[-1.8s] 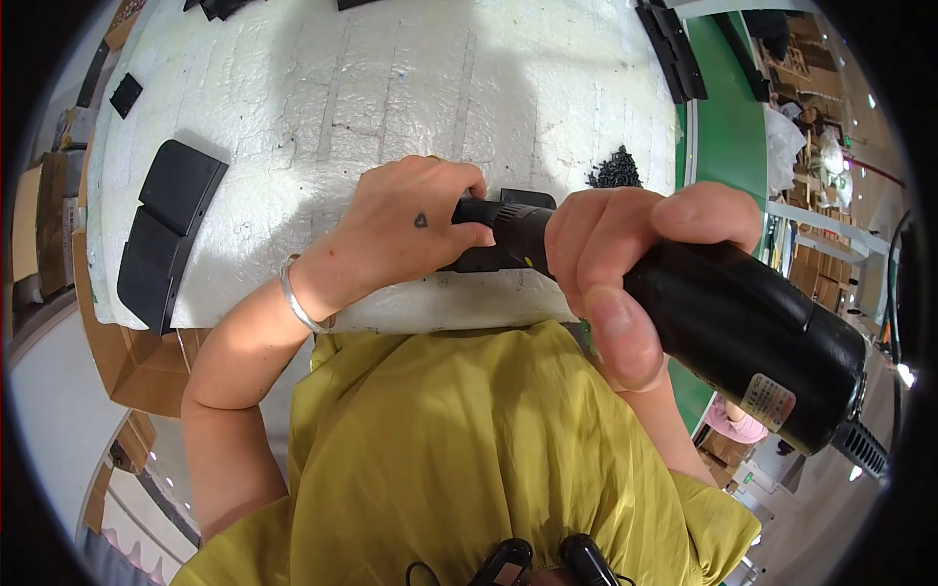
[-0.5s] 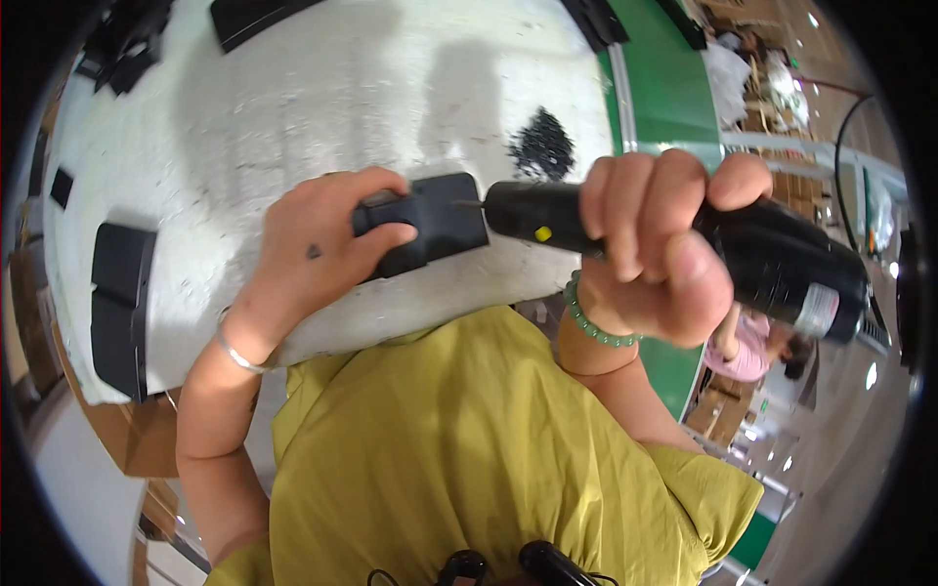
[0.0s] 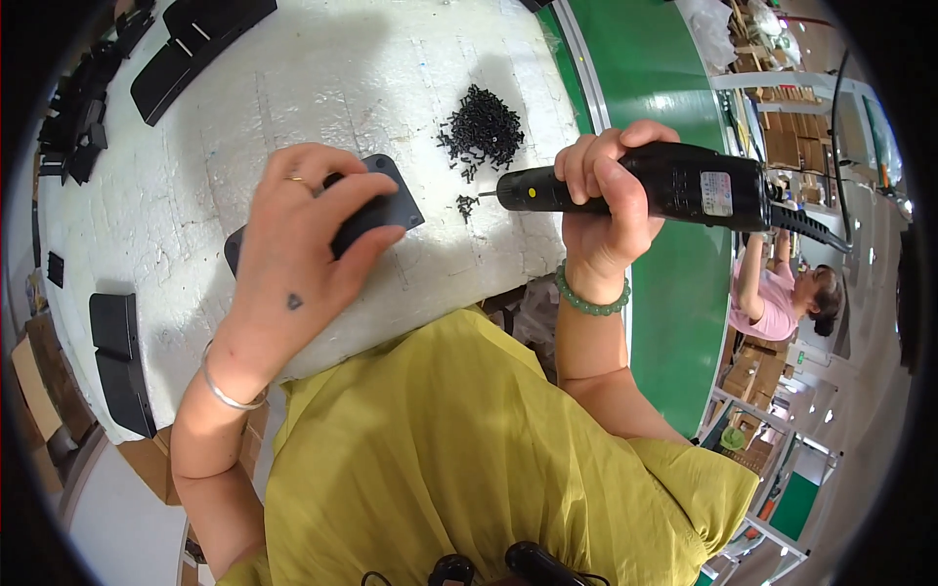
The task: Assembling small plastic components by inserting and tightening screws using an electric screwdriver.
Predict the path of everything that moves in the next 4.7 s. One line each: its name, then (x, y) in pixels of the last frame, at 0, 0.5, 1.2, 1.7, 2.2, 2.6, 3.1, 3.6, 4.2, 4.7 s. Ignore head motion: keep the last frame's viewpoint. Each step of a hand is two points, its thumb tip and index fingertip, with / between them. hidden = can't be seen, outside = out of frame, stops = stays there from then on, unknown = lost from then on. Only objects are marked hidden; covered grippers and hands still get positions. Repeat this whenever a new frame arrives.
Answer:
black electric screwdriver: (645, 186) (714, 242) (694, 318) (478, 377) (396, 417) (380, 407) (415, 167) (516, 178) (399, 180) (439, 156)
black notched plastic plate: (325, 220) (308, 227) (308, 227) (343, 221) (350, 217) (347, 217) (334, 165) (403, 168) (123, 344) hidden
left hand: (380, 227)/(379, 185) (492, 185)/(490, 167) (463, 247)/(463, 216) (336, 248)/(308, 193) (338, 244)/(319, 193) (336, 240)/(314, 188) (296, 240)/(267, 162) (144, 323)/(200, 274) (130, 409)/(131, 396) (91, 447)/(93, 426)
right hand: (614, 166)/(636, 127) (725, 239)/(765, 196) (689, 372)/(766, 315) (412, 403)/(474, 327) (331, 401)/(340, 374) (315, 393)/(331, 354) (347, 238)/(372, 129) (444, 262)/(429, 105) (355, 178)/(344, 101) (389, 172)/(387, 101)

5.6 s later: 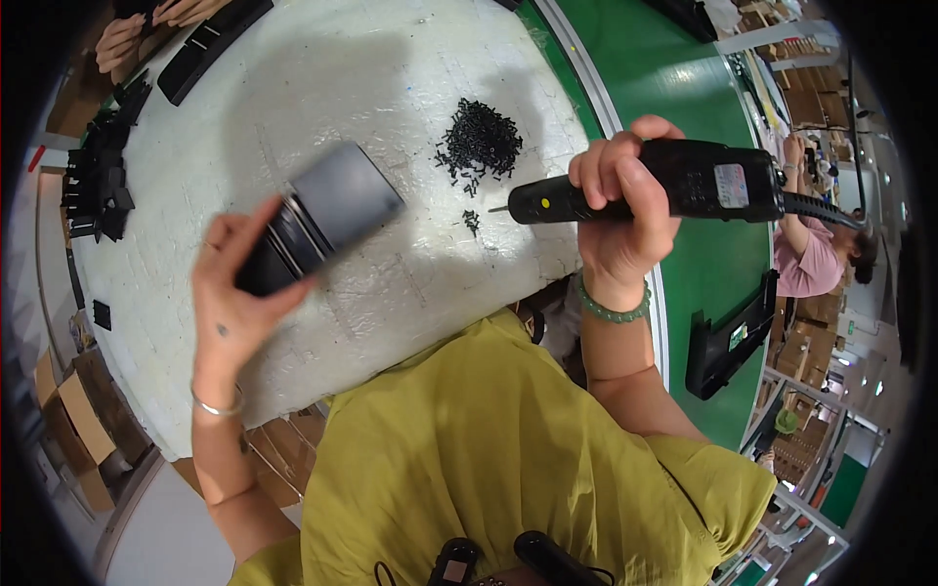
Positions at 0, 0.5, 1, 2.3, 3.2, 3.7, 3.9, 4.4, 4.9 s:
black electric screwdriver: (652, 186) (654, 172) (702, 198) (662, 203) (651, 233) (642, 238) (625, 258) (394, 375) (321, 399)
black notched plastic plate: (305, 230) (360, 281) (349, 293) (349, 293) (351, 281) (356, 283) (353, 284) (366, 293) (365, 294)
small black plastic cover: (101, 314) (101, 314) (101, 314) (141, 291) (328, 289) (331, 288) (329, 285) (342, 291) hidden
left hand: (299, 277)/(274, 196) (402, 253)/(399, 192) (488, 188)/(483, 178) (132, 303)/(127, 270) (324, 289)/(323, 265) (334, 289)/(331, 255) (333, 282)/(316, 244) (366, 287)/(352, 259) (365, 287)/(354, 260)
right hand: (628, 164)/(639, 119) (635, 145)/(645, 100) (713, 187)/(735, 122) (672, 193)/(681, 118) (682, 233)/(704, 142) (679, 240)/(703, 152) (669, 275)/(704, 148) (360, 377)/(338, 285) (295, 394)/(294, 349)

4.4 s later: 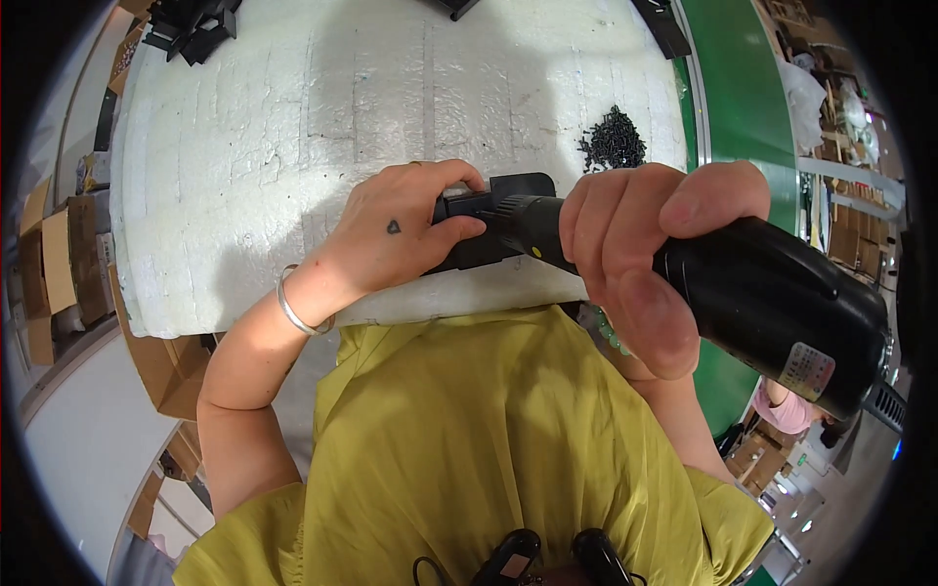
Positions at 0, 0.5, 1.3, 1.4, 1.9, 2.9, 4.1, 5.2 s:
black electric screwdriver: (696, 281) (635, 277) (643, 290) (635, 283) (779, 237) (752, 214) (798, 304) (615, 335)
black notched plastic plate: (469, 230) (468, 230) (477, 231) (477, 231) (477, 225) (425, 189) (425, 189) (465, 194)
small black plastic cover: (462, 214) hidden hidden hidden (468, 209) hidden hidden (410, 194)
left hand: (476, 223)/(473, 191) (475, 223)/(473, 193) (480, 219)/(480, 188) (480, 220)/(479, 190) (475, 225)/(474, 190) (580, 199)/(593, 177) (597, 207)/(621, 165) (467, 207)/(456, 162)
right hand: (616, 282)/(684, 187) (506, 276)/(581, 218) (519, 292)/(570, 231) (519, 288)/(573, 228) (796, 239)/(817, 177) (730, 184)/(748, 166) (799, 336)/(840, 301) (548, 356)/(594, 340)

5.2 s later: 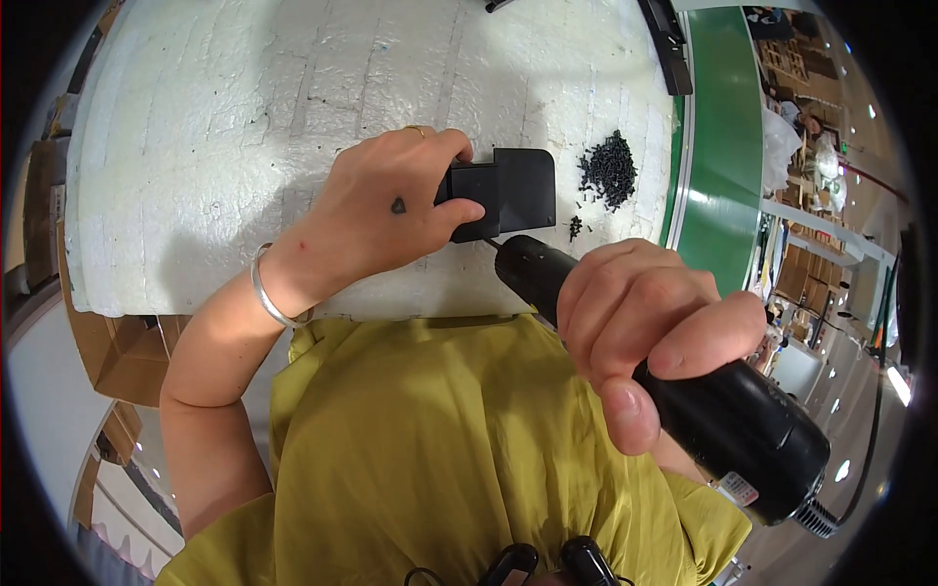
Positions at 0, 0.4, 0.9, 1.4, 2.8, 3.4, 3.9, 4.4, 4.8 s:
black electric screwdriver: (667, 374) (641, 352) (638, 354) (633, 186) (738, 285) (759, 352) (764, 371) (767, 366) (757, 335)
black notched plastic plate: (472, 195) (466, 196) (474, 193) (555, 115) (127, 182) stops
left hand: (465, 207)/(461, 158) (466, 209)/(455, 164) (472, 205)/(463, 157) (516, 167)/(485, 81) (458, 171)/(491, 136) (591, 257)/(598, 242) (582, 257)/(585, 236) (587, 260)/(593, 244) (405, 3)/outside
right hand: (602, 389)/(646, 376) (552, 394)/(642, 352) (536, 402)/(631, 352) (563, 208)/(601, 112) (738, 266)/(757, 241) (766, 373)/(803, 340) (765, 410)/(806, 388) (774, 413)/(811, 383) (767, 341)/(793, 312)

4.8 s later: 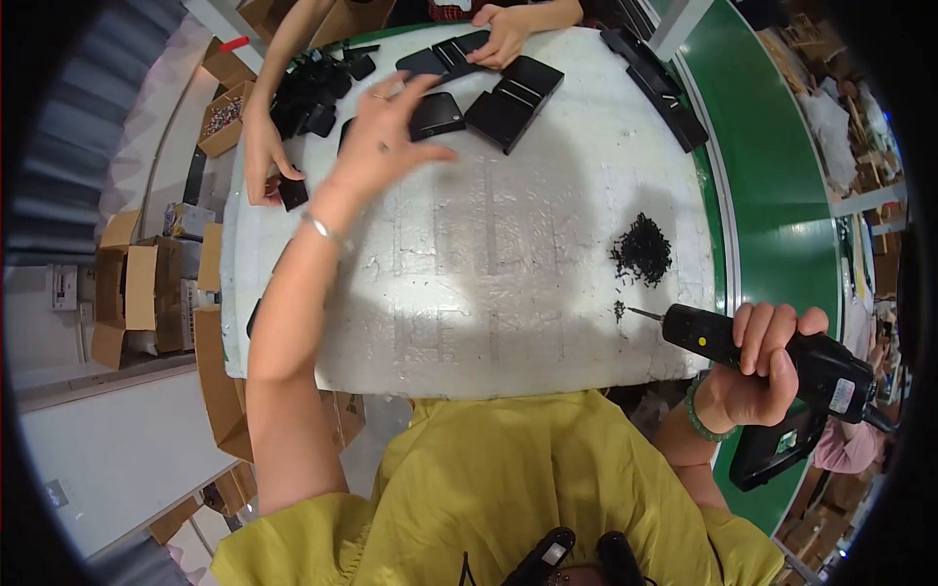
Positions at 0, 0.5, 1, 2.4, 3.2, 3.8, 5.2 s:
black electric screwdriver: (769, 356) (769, 347) (771, 341) (756, 354) (746, 351) (616, 330) (747, 294)
black notched plastic plate: (410, 122) (436, 184) (490, 296) (490, 296) (493, 293) (507, 302) (524, 308)
small black plastic cover: (293, 192) (293, 192) (293, 192) (484, 303) (482, 291) (497, 294) (511, 306)
left hand: (448, 164)/(441, 83) (425, 226)/(418, 153) (377, 221)/(363, 163) (478, 294)/(487, 276) (489, 305)/(470, 252) (518, 314)/(502, 273) (520, 322)/(518, 282)
right hand: (780, 359)/(807, 318) (779, 342)/(799, 305) (780, 338)/(798, 300) (782, 363)/(811, 306) (771, 363)/(802, 305) (593, 343)/(623, 268) (738, 284)/(753, 236)

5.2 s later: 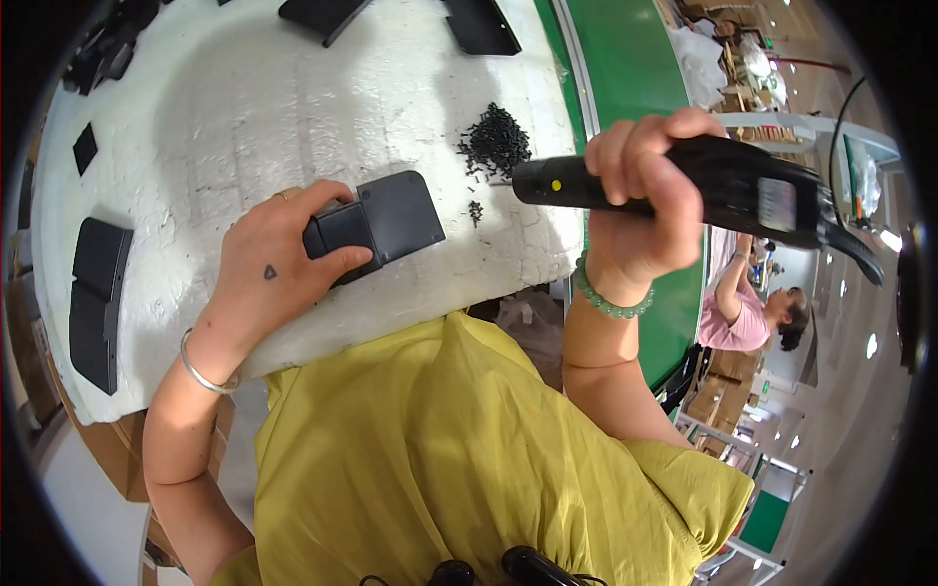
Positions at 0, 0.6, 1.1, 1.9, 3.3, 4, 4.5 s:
black electric screwdriver: (677, 183) (670, 212) (684, 264) (539, 311) (497, 183) (471, 202) (511, 173)
black notched plastic plate: (98, 302) (98, 302) (98, 302) (98, 302) (98, 302) (98, 302) (69, 281)
black notched plastic plate: (359, 231) (360, 231) (360, 231) (375, 230) (377, 161) (233, 188) (60, 346)
small black plastic cover: (343, 231) hidden hidden (365, 228) hidden hidden hidden
left hand: (357, 250)/(347, 201) (454, 213)/(463, 188) (455, 240)/(454, 227) (370, 250)/(354, 195) (369, 204)/(356, 129) (201, 333)/(195, 294) (85, 395)/(87, 387)
right hand: (664, 171)/(683, 117) (669, 202)/(694, 157) (698, 308)/(746, 257) (498, 352)/(552, 293) (397, 223)/(418, 137) (436, 235)/(416, 122) (490, 159)/(465, 85)

